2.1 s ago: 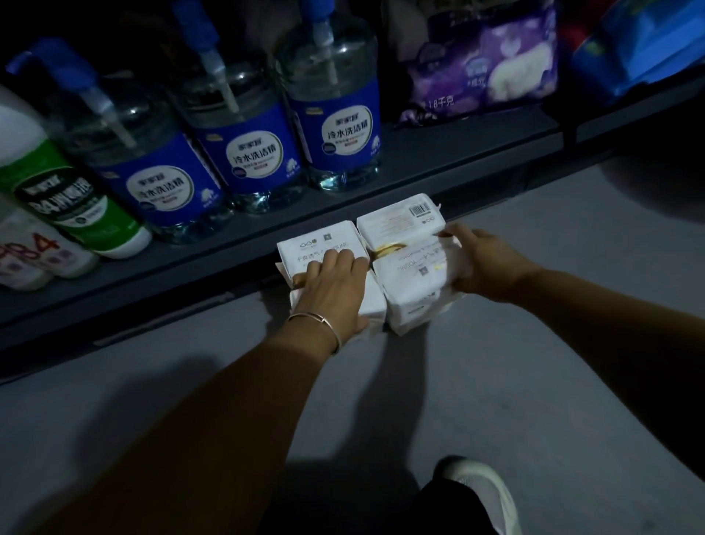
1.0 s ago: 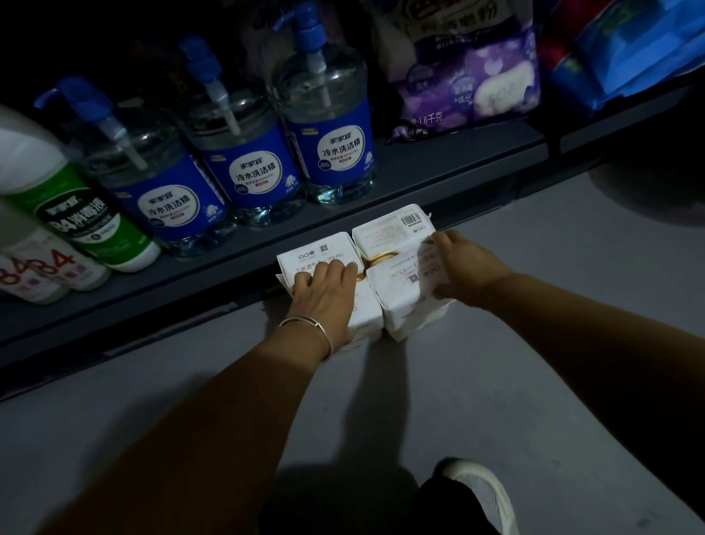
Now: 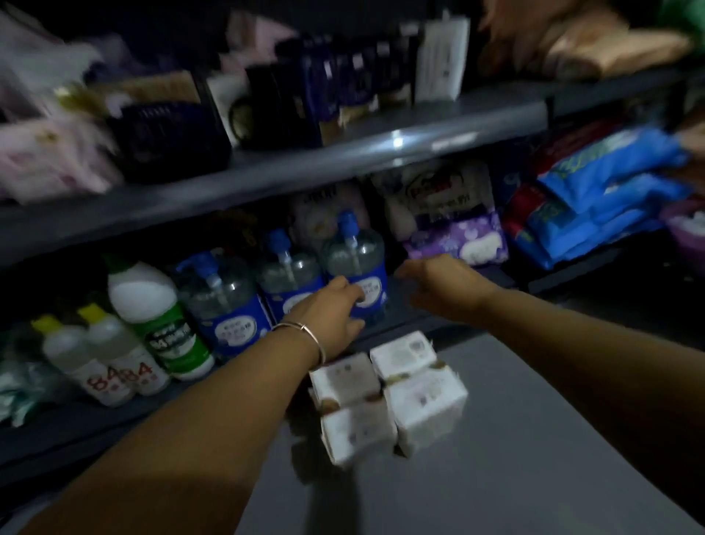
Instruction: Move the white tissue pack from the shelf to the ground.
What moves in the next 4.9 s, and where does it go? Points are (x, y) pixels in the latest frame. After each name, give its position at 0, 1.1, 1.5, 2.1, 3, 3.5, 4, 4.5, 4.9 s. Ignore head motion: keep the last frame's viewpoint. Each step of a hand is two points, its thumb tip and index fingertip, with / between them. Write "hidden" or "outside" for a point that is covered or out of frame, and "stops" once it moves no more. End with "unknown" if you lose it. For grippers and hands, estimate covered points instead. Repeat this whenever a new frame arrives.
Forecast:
white tissue pack with gold emblem: (229, 107) (229, 107) (236, 103) outside outside (427, 23) (408, 361) (395, 492) (386, 501)
white tissue pack with gold emblem: (442, 60) (442, 60) (442, 60) (429, 65) (451, 42) (491, 88) (483, 357) (470, 478) (465, 482)
left hand: (365, 319)/(364, 295) (242, 79)/(234, 67) (235, 107)/(227, 85) (334, 4)/outside (399, 21)/outside (440, 57)/outside (438, 339)/(406, 292) (413, 490)/(398, 438) (399, 506)/(391, 450)
right hand: (408, 292)/(400, 275) (345, 40)/(342, 41) (372, 53)/(366, 53) (411, 36)/(425, 20) (447, 11)/(482, 4) (507, 36)/(519, 59) (495, 321)/(503, 332) (494, 472)/(487, 465) (498, 507)/(486, 467)

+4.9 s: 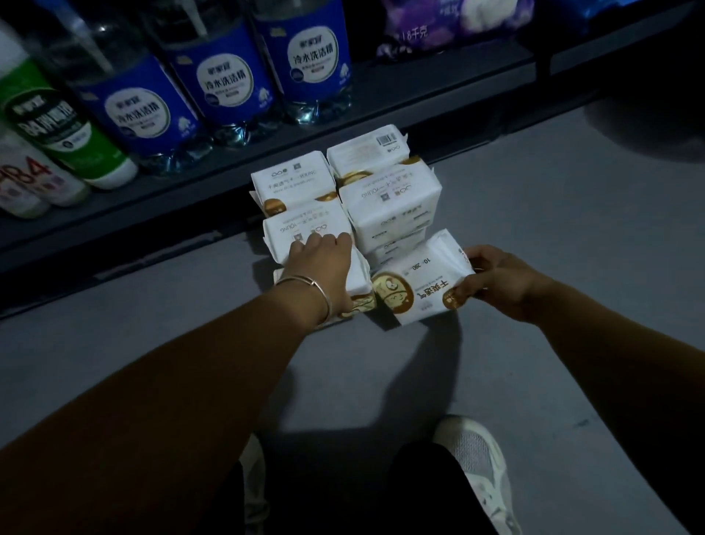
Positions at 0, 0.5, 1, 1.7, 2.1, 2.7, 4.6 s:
white tissue pack with gold emblem: (328, 289) (325, 290) (326, 297) (313, 305) stops
white tissue pack with gold emblem: (424, 278) (402, 281) (394, 270) (388, 280) stops
left hand: (348, 298)/(343, 249) (343, 275)/(351, 248) (335, 290)/(351, 257) outside outside outside unknown
right hand: (456, 298)/(451, 264) (440, 278)/(438, 261) (432, 272)/(435, 273) outside outside unknown

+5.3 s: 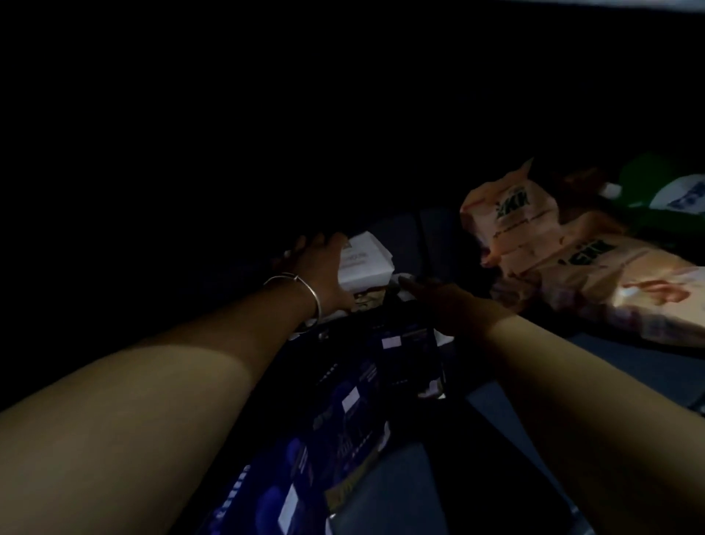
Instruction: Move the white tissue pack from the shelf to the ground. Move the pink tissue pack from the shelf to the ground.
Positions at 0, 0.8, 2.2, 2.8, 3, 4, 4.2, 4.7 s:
white tissue pack with gold emblem: (350, 276) (365, 276) hidden hidden hidden hidden hidden hidden
white tissue pack with gold emblem: (408, 287) (438, 284) hidden hidden hidden hidden hidden hidden
right hand: (417, 311)/(400, 273) (434, 294)/(461, 270) unknown

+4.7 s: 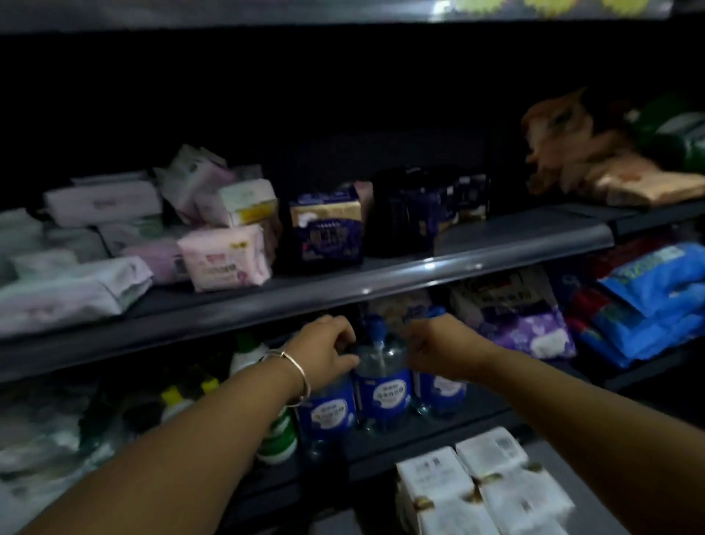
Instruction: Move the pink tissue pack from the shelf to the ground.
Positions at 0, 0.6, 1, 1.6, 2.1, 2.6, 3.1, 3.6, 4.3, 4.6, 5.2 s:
pink and mint tissue pack: (194, 180) (194, 180) (194, 180) (195, 174) (187, 184) (173, 190) (197, 192) (192, 176) (22, 215) (38, 502) outside
pink and mint tissue pack: (237, 204) (237, 204) (217, 203) (249, 211) (239, 195) (237, 194) (241, 193) (241, 189) (166, 283) (219, 503) outside
left hand: (359, 356)/(353, 339) (210, 253)/(212, 239) (140, 228)/(143, 210) (199, 207)/(178, 159) (191, 204)/(183, 167) (183, 203)/(181, 161) (211, 193)/(188, 154) (212, 206)/(183, 149) (99, 263)/(43, 151) (101, 509)/(121, 377) outside
right hand: (407, 356)/(408, 342) (233, 242)/(244, 224) (197, 190)/(217, 164) (235, 171)/(262, 185) (212, 181)/(246, 172) (224, 185)/(235, 169) (235, 180)/(245, 183) (238, 186)/(250, 179) (192, 280)/(197, 247) (232, 499)/(231, 448) outside/(304, 529)

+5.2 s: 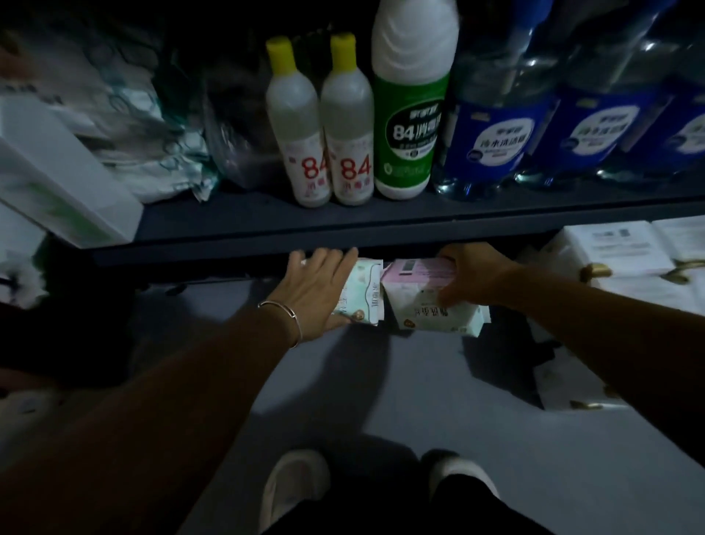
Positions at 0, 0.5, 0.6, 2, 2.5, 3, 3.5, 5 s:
pink and mint tissue pack: (350, 290) (333, 309) (331, 307) (322, 296) stops
pink and mint tissue pack: (432, 296) (399, 300) (395, 297) (391, 284) stops
left hand: (347, 331)/(340, 257) (341, 318)/(342, 288) (337, 319)/(339, 289) outside outside outside outside outside
right hand: (435, 302)/(435, 266) (421, 313)/(407, 274) (417, 305)/(404, 270) outside outside outside outside outside

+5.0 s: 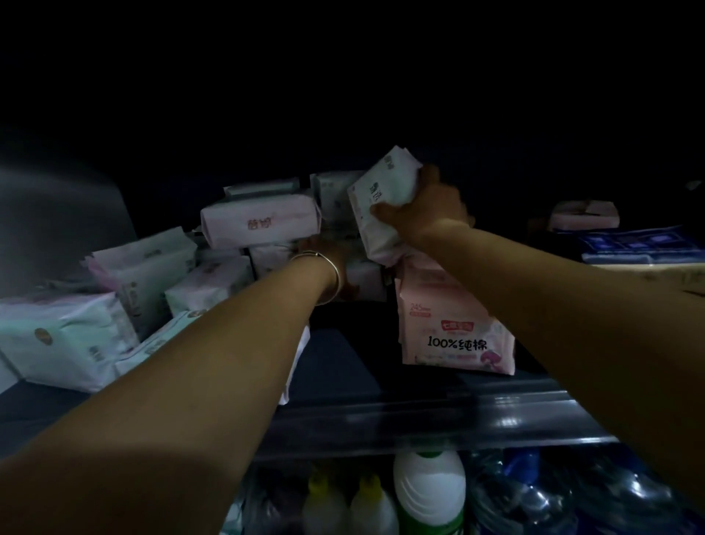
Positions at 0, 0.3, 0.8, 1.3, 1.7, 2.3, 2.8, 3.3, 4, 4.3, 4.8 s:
pink and mint tissue pack: (388, 205) (381, 199) (391, 200) (393, 186) (437, 145) outside outside outside outside outside outside
pink and mint tissue pack: (355, 276) (359, 274) (363, 275) (364, 281) (343, 244) outside outside outside outside outside outside
left hand: (363, 286)/(339, 250) (367, 294)/(343, 239) (379, 291)/(358, 246) (384, 300)/(360, 240) (345, 291)/(316, 200) outside outside outside outside outside outside
right hand: (372, 204)/(420, 172) (368, 205)/(418, 170) (377, 211)/(427, 172) (382, 199)/(429, 156) (416, 165)/(488, 88) outside outside outside outside outside outside

